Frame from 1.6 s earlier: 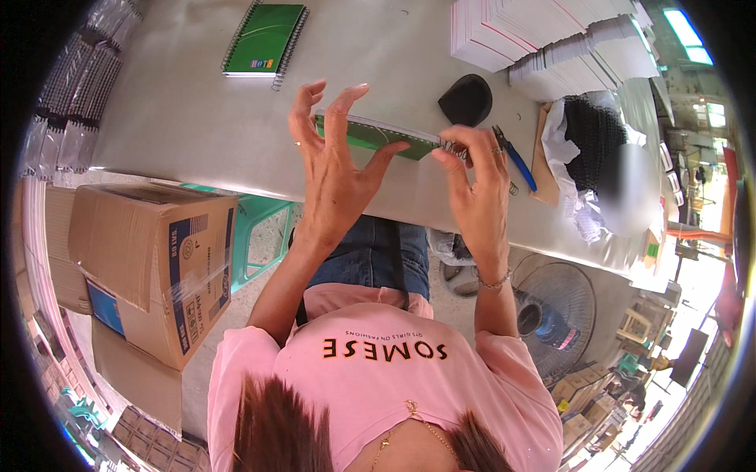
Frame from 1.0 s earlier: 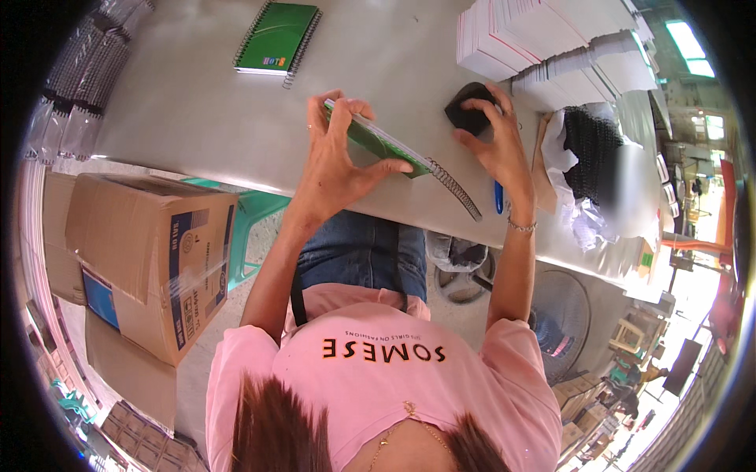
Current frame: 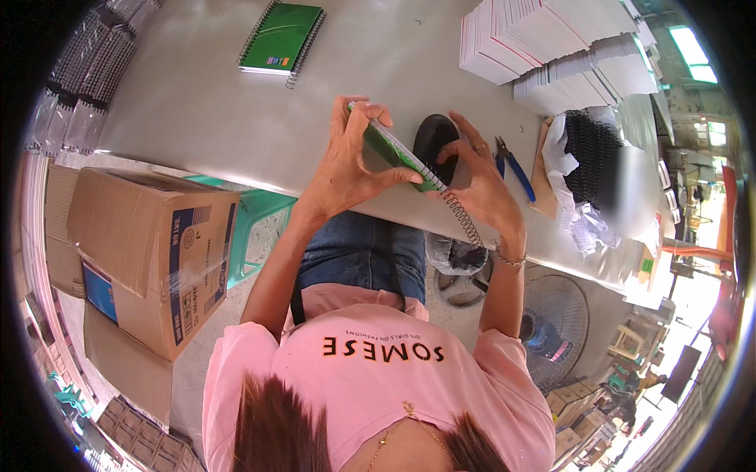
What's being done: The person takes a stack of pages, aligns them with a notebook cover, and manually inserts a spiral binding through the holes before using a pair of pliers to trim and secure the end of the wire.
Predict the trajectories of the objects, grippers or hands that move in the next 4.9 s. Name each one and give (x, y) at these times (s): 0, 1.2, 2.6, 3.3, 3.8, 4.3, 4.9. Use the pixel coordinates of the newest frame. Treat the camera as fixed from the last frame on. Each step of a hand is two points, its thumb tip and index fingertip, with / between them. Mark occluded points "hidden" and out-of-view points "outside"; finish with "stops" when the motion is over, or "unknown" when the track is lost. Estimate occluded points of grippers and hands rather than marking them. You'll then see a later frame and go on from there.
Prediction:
green notebook: (396, 151) (379, 141) (391, 150) (414, 148) (423, 140) (427, 139) (423, 129)
black spiral coil: (458, 212) (396, 157) (419, 174) (426, 142) (432, 130) (434, 129) (426, 116)
black rounded rubber pad: (435, 144) (444, 193) (428, 146) (464, 107) (514, 123) stops
blue-handled pliers: (508, 163) (508, 163) (508, 163) (508, 163) (527, 177) (385, 174) (377, 174)
left hand: (414, 180)/(388, 117) (411, 183)/(372, 82) (411, 184)/(382, 88) (412, 151)/(385, 97) (392, 129)/(384, 120) (381, 137)/(388, 122) (368, 142)/(382, 121)
right hand: (439, 185)/(447, 159) (458, 210)/(446, 167) (434, 175)/(421, 145) (458, 134)/(481, 104) (500, 181)/(529, 161) (382, 196)/(400, 156) (375, 198)/(389, 164)

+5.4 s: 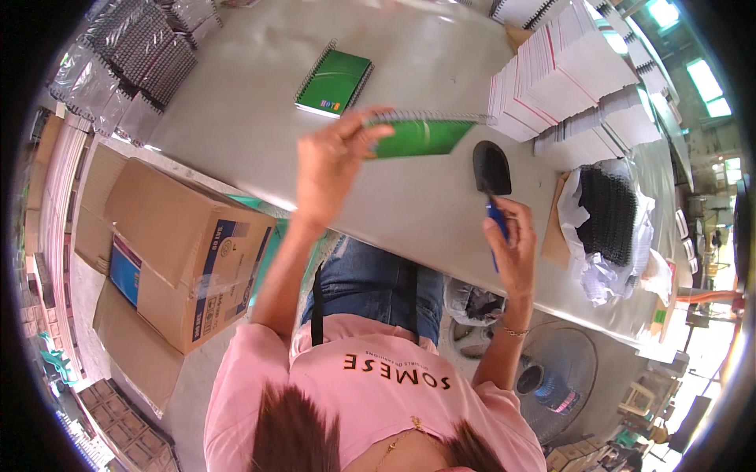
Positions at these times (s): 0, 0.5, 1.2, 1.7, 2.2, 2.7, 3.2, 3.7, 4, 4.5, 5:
green notebook: (416, 136) (324, 74) (336, 83) stops
green notebook: hidden (642, 98) (642, 98) (642, 98) (637, 91) (673, 111) (553, 196) (448, 180) (452, 176) stops
black spiral coil: (428, 116) (348, 67) (356, 94) stops
black spiral coil: hidden hidden hidden hidden hidden hidden hidden hidden hidden (641, 240) (515, 196)
blue-handled pliers: (495, 215) (525, 217) (526, 216) (539, 220) stops
left hand: (380, 128)/(386, 108) (347, 32)/(368, 29) (313, 122)/(334, 76) (313, 119)/(332, 76) (310, 105)/(306, 40) (506, 118)/(565, 49) (513, 163)/(530, 155) (418, 175)/(442, 163) (468, 199)/(460, 165) (482, 207)/(460, 171) (475, 194)/(461, 171)
right hand: (488, 222)/(494, 203) (518, 219)/(529, 209) (520, 221)/(529, 210) (680, 190)/(683, 179) (649, 104)/(637, 113) (668, 121)/(668, 109) (641, 206)/(638, 203) (612, 243)/(622, 234) (614, 249)/(624, 237) (636, 248)/(641, 242) (512, 204)/(519, 191)

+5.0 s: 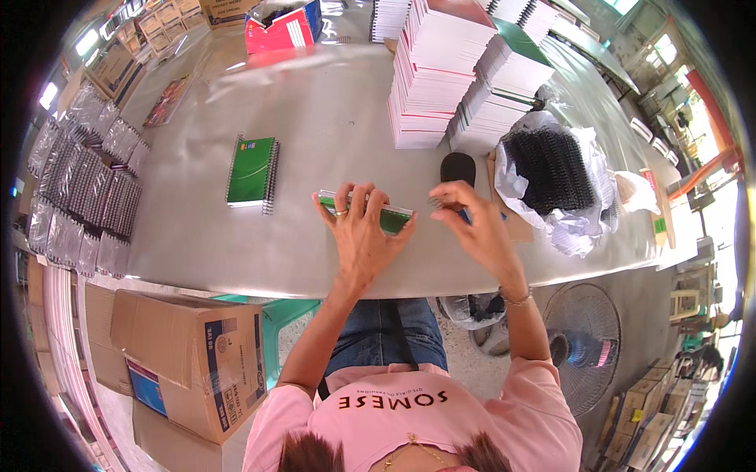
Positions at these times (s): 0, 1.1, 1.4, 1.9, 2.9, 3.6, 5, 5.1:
green notebook: (371, 212) (367, 213) (366, 213) (364, 220) (350, 227) (351, 230) stops
black spiral coil: (439, 203) (422, 212) (418, 209) (437, 228) (425, 243) (435, 247) (418, 247) (433, 267)
black rounded rubber pad: (458, 169) (458, 169) (458, 169) (448, 169) (410, 186) (412, 204) (404, 219) (410, 237)
left hand: (407, 217)/(384, 204) (401, 220)/(382, 199) (385, 213)/(357, 186) (372, 221)/(341, 202) (374, 231)/(332, 199) (377, 233)/(333, 194) (376, 241)/(340, 189) (376, 240)/(339, 189)
right hand: (438, 212)/(441, 196) (425, 216)/(423, 207) (424, 212)/(419, 203) (439, 193)/(444, 156) (413, 207)/(416, 183) (416, 228)/(416, 195) (423, 252)/(415, 229) (430, 266)/(416, 237)

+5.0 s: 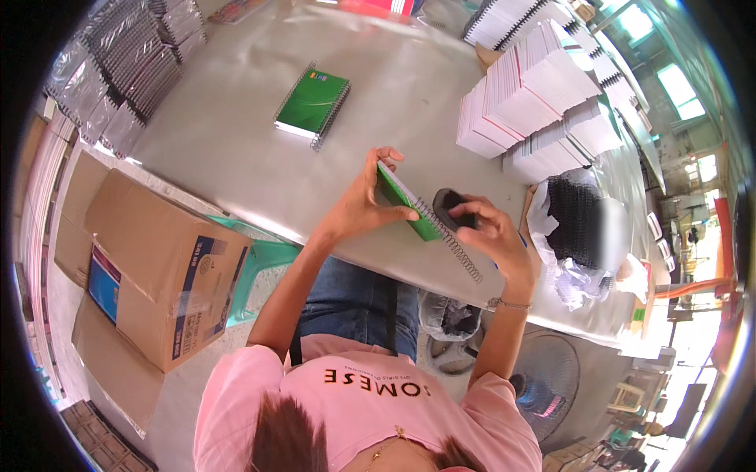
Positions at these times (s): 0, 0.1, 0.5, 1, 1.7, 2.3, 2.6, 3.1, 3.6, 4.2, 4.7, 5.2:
green notebook: (406, 203) (404, 203) (413, 203) (407, 198) (408, 200) (413, 210) (411, 210) (407, 214) (407, 218) (416, 220) (438, 211) (437, 211)
black spiral coil: (451, 241) (461, 265) (438, 206) (426, 192) (431, 196) (466, 247) (456, 238) (441, 245) (434, 240) (431, 227) (447, 204) (452, 202)
black rounded rubber pad: (454, 210) (457, 228) (469, 193) (447, 227) (455, 224) (470, 209) (472, 214) (453, 203) (445, 212) (461, 179) (522, 188) (522, 188)
blue-handled pliers: (506, 228) (506, 228) (506, 228) (506, 228) (506, 228) (506, 228) (506, 228) (506, 228) (506, 228) (506, 228) (506, 228) (520, 221)
left hand: (411, 219)/(398, 157) (412, 218)/(398, 156) (415, 201)/(396, 163) (414, 197)/(392, 171) (415, 199)/(391, 169) (417, 216)/(402, 176) (416, 218)/(399, 177) (411, 226)/(399, 168) (410, 230)/(402, 170) (419, 231)/(411, 174) (424, 204)/(417, 181) (421, 198)/(421, 186)
right hand: (460, 247)/(454, 223) (464, 262)/(455, 231) (457, 228)/(468, 200) (443, 264)/(446, 245) (449, 259)/(455, 240) (508, 221)/(472, 208) (472, 227)/(460, 216) (443, 232)/(451, 213) (443, 242)/(440, 218) (454, 202)/(463, 187) (488, 234)/(518, 210) (509, 227)/(530, 217)

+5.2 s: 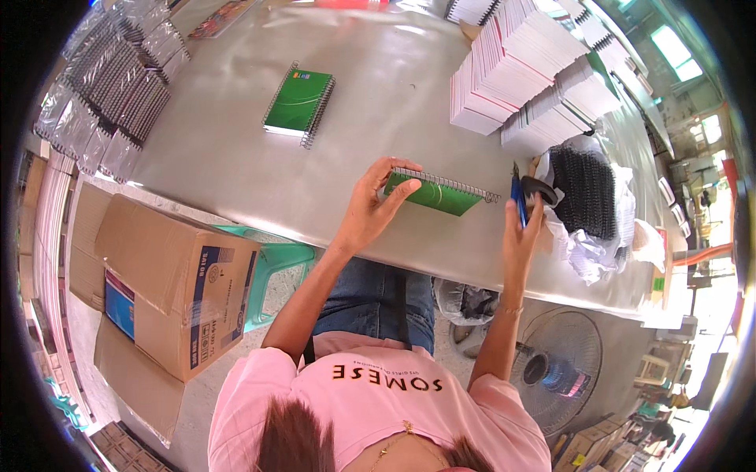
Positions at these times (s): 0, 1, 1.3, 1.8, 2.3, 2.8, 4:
green notebook: (433, 194) (438, 195) (438, 195) (376, 125) (298, 100) stops
black spiral coil: (445, 183) (442, 181) (442, 180) (368, 97) (276, 83) (280, 91) (280, 91)
blue-handled pliers: (519, 195) (404, 215) (404, 217) (469, 204) (495, 208) (499, 215) (499, 215)
left hand: (418, 183)/(416, 171) (390, 190)/(410, 172) (386, 194)/(408, 175) (334, 130)/(331, 117) (269, 103)/(257, 113) (274, 110)/(263, 118) (423, 91)/(423, 77)
right hand: (514, 204)/(535, 191) (399, 252)/(421, 208) (395, 254)/(418, 212) (456, 225)/(472, 197) (482, 223)/(497, 201) (519, 207)/(528, 191) (625, 78)/(634, 78)

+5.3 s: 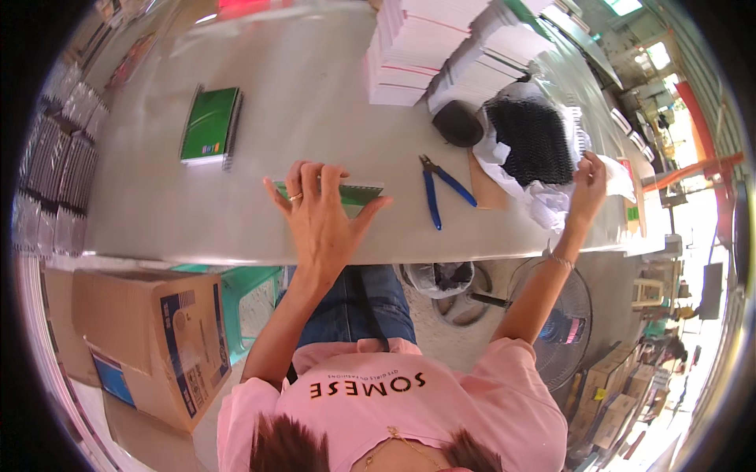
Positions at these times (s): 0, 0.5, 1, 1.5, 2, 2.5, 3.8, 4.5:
green notebook: (343, 192) (339, 193) (339, 192) (339, 190) (338, 183) (337, 183) (326, 195) (324, 195)
black spiral coil: (584, 144) (454, 177) (413, 181) (410, 188) (397, 169) (412, 191) (399, 217) (375, 210)
black rounded rubber pad: (457, 124) (457, 124) (457, 124) (457, 124) (457, 124) (442, 122) (394, 179) (377, 169)
left hand: (381, 200)/(346, 180) (377, 195)/(348, 182) (378, 196)/(350, 183) (374, 196)/(351, 178) (343, 181)/(324, 151) (343, 192)/(321, 166) (343, 208)/(304, 167) (342, 212)/(288, 141)
right hand: (581, 159)/(583, 154) (493, 155)/(503, 114) (422, 184)/(415, 164) (402, 187)/(398, 184) (395, 175)/(396, 170) (438, 141)/(442, 132) (400, 205)/(390, 186) (382, 196)/(383, 178)

